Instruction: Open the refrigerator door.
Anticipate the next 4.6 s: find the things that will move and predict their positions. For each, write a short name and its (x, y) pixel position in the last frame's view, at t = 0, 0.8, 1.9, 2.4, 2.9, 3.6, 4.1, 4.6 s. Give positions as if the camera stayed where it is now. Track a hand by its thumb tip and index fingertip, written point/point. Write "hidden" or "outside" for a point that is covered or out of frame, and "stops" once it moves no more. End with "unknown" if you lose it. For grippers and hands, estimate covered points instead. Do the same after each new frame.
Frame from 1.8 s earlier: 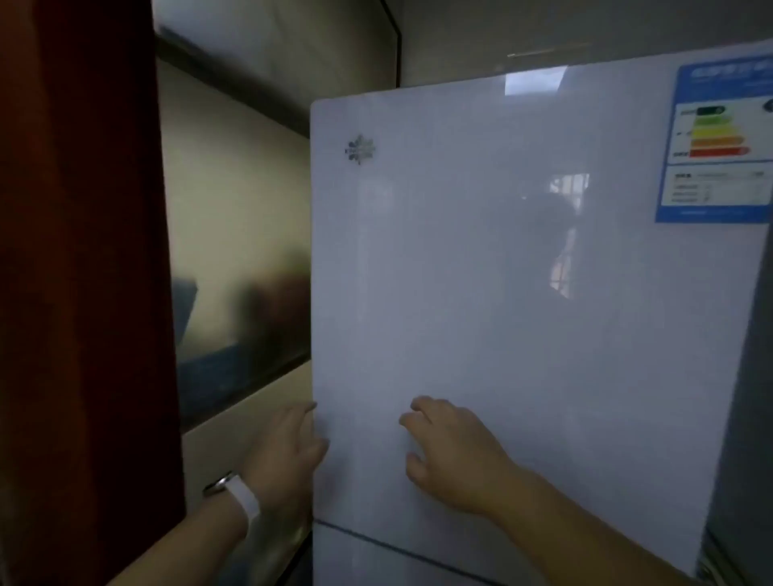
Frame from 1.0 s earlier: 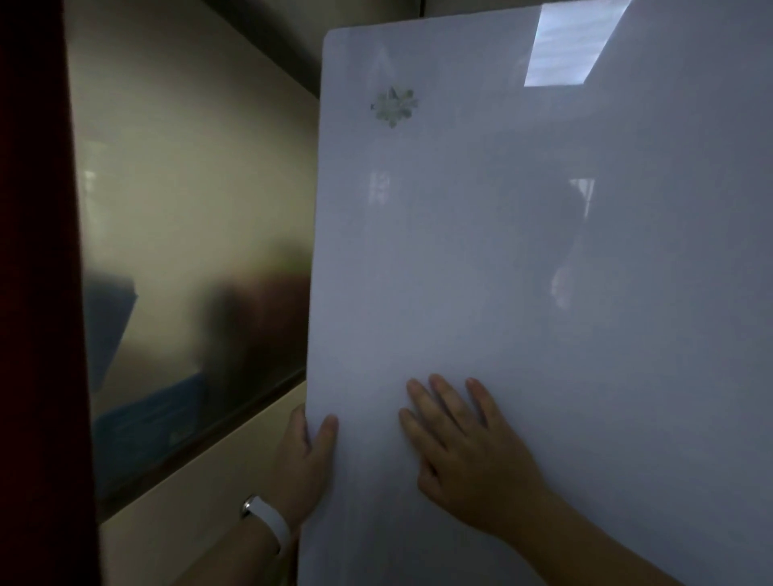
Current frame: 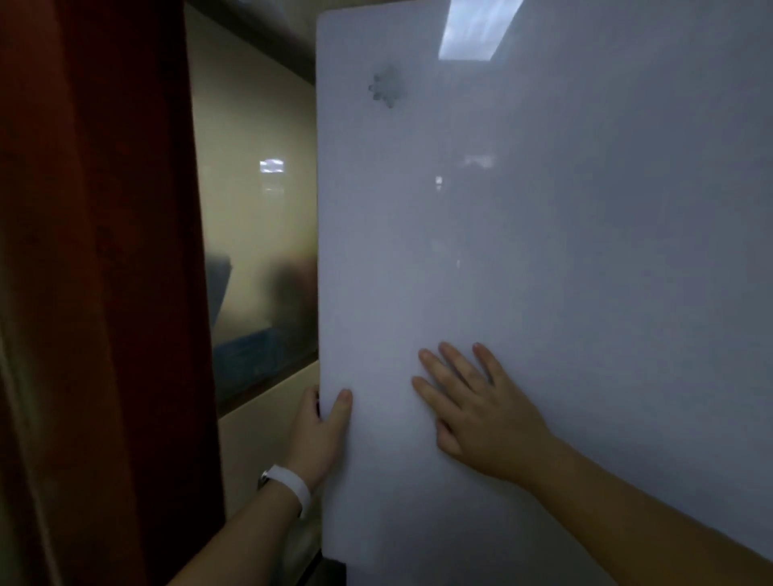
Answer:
white upper refrigerator door: (556, 302) (567, 346) hidden hidden hidden hidden hidden outside
left hand: (351, 389)/(343, 383) (267, 438)/(317, 439) unknown
right hand: (441, 412)/(422, 374) (413, 575)/(389, 465) unknown

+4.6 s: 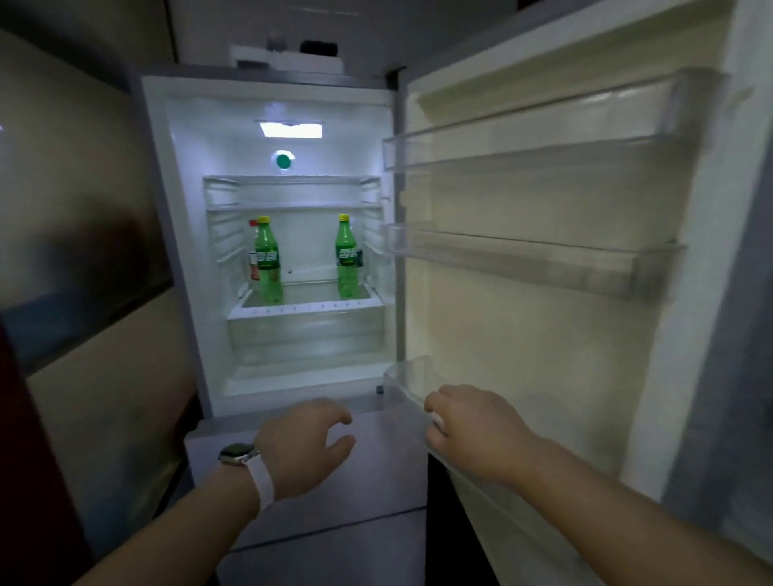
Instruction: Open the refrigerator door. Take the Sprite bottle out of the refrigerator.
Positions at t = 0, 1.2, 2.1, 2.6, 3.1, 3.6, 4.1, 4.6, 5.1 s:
green Sprite bottle with yellow cap: (268, 261) (268, 261) (268, 261) (269, 258) (273, 260) (274, 264) (269, 274) (250, 331) (297, 381)
left hand: (356, 432)/(354, 416) (270, 348)/(267, 344) (275, 268)/(258, 267) (280, 261)/(269, 256) (285, 264)/(272, 256) (288, 272)/(274, 262) (283, 285)/(272, 273) (265, 345)/(254, 330) (315, 402)/(305, 378)
right hand: (429, 421)/(438, 419) (309, 345)/(315, 340) (291, 276)/(292, 281) (276, 269)/(276, 280) (279, 275)/(276, 282) (285, 287)/(281, 293) (282, 308)/(280, 308) (269, 372)/(262, 371) (322, 437)/(310, 435)

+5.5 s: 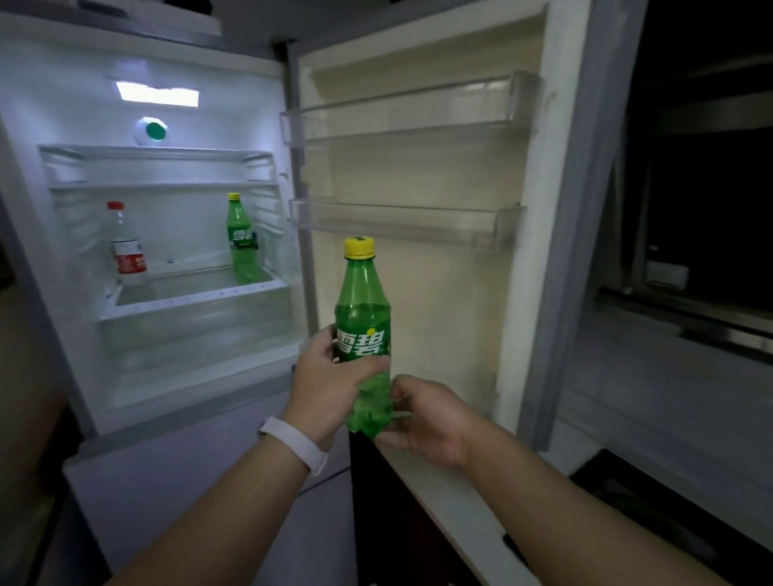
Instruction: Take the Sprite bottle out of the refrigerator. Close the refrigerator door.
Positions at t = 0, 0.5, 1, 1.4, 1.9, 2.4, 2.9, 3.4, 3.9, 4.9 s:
white upper refrigerator door: (435, 224) (435, 224) (435, 225) (438, 225) (415, 245) (314, 270) (251, 247) (214, 233) (197, 225) (183, 245)
green Sprite bottle with yellow cap: (364, 338) (521, 343) (550, 350) (522, 363) (450, 404) (287, 502) (30, 544) outside outside (8, 384)
left hand: (386, 363)/(371, 332) (544, 364)/(522, 339) (570, 370)/(547, 346) (540, 379)/(519, 355) (474, 421)/(443, 394) (322, 508)/(292, 484) (95, 550)/(54, 520) outside outside (44, 395)/(19, 378)
right hand: (385, 400)/(370, 397) (536, 404)/(517, 402) (576, 351)/(582, 327) (568, 353)/(579, 326) (523, 403)/(537, 353) (387, 485)/(407, 395) (198, 519)/(216, 430) (85, 501)/(103, 415) (136, 440)/(101, 397) (139, 377)/(108, 363)

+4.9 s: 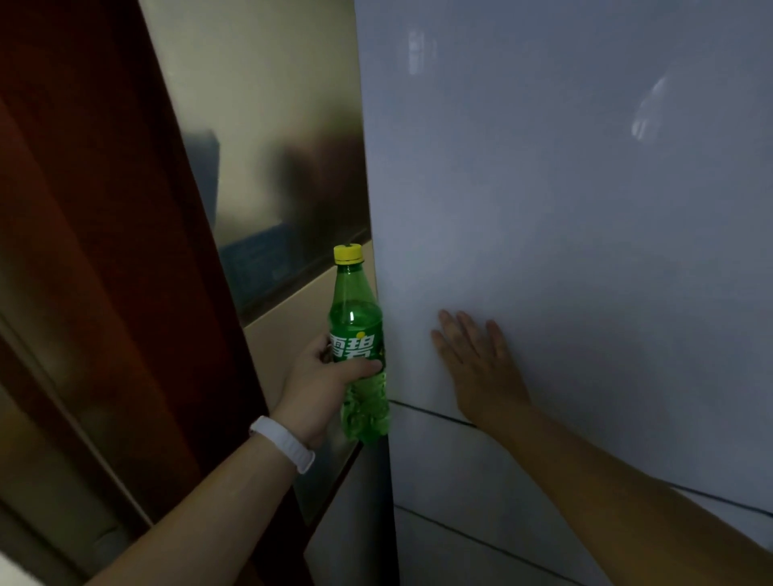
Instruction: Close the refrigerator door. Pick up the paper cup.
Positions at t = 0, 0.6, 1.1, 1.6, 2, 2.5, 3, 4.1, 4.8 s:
white upper refrigerator door: (580, 205) (616, 179) (616, 179) (616, 179) (616, 179) (616, 179) (616, 179) hidden hidden
green Sprite bottle with yellow cap: (358, 346) (349, 418) (376, 534) outside outside outside outside outside outside
left hand: (379, 369)/(368, 339) (371, 450)/(364, 402) outside/(397, 516) outside/(632, 573) outside outside outside outside outside
right hand: (466, 368)/(445, 333) (420, 361)/(416, 344) (425, 515)/(412, 501) outside/(648, 575) outside outside outside outside unknown

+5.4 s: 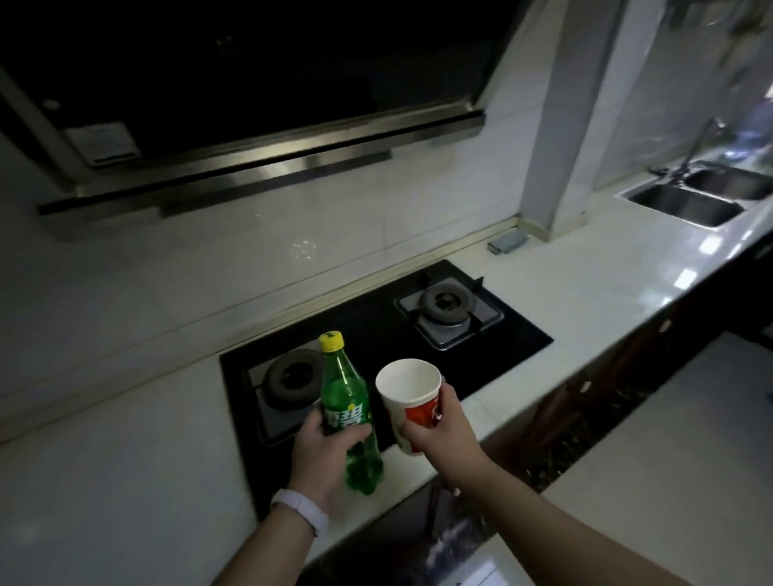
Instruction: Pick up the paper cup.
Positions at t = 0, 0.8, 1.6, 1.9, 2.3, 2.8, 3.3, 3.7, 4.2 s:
green Sprite bottle with yellow cap: (347, 413) (608, 368) (728, 267) (756, 265) outside outside (719, 211) (677, 196) (658, 193)
red and white paper cup: (411, 404) (706, 385) outside outside outside outside outside (726, 196) (668, 200)
left hand: (369, 429)/(355, 403) (627, 392)/(617, 364) (743, 283)/(739, 266) outside/(766, 264) outside outside (733, 219)/(722, 209) (691, 203)/(679, 194) (675, 197)/(651, 193)
right hand: (395, 421)/(421, 383) (688, 389)/(703, 370) outside outside outside outside outside (717, 206)/(722, 196) (669, 212)/(663, 200)

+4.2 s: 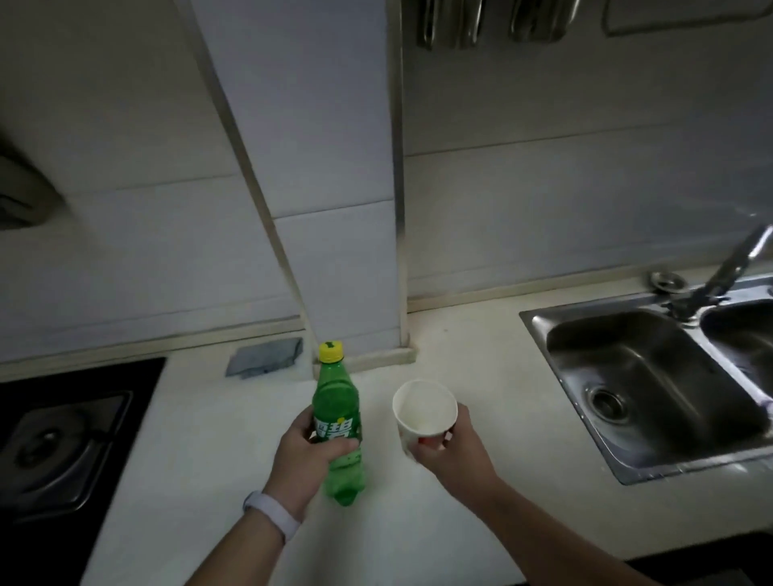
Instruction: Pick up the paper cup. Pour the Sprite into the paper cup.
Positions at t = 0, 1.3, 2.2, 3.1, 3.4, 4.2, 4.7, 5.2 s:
green Sprite bottle with yellow cap: (338, 423) (337, 407) (326, 408) (327, 423) (330, 429) (335, 436) (337, 442) (338, 446)
red and white paper cup: (425, 419) (410, 431) stops
left hand: (359, 448)/(343, 410) (359, 428)/(341, 393) (350, 426)/(330, 385) (344, 447)/(330, 399) (347, 452)/(332, 404) (351, 462)/(336, 417) (351, 470)/(341, 419) (349, 471)/(338, 421)
right hand: (405, 448)/(433, 411) (453, 425)/(452, 402) (326, 357)/(350, 349) (327, 370)/(335, 359) (331, 369)/(339, 354) (343, 380)/(372, 374) (375, 397)/(345, 391) (345, 398)/(352, 375)

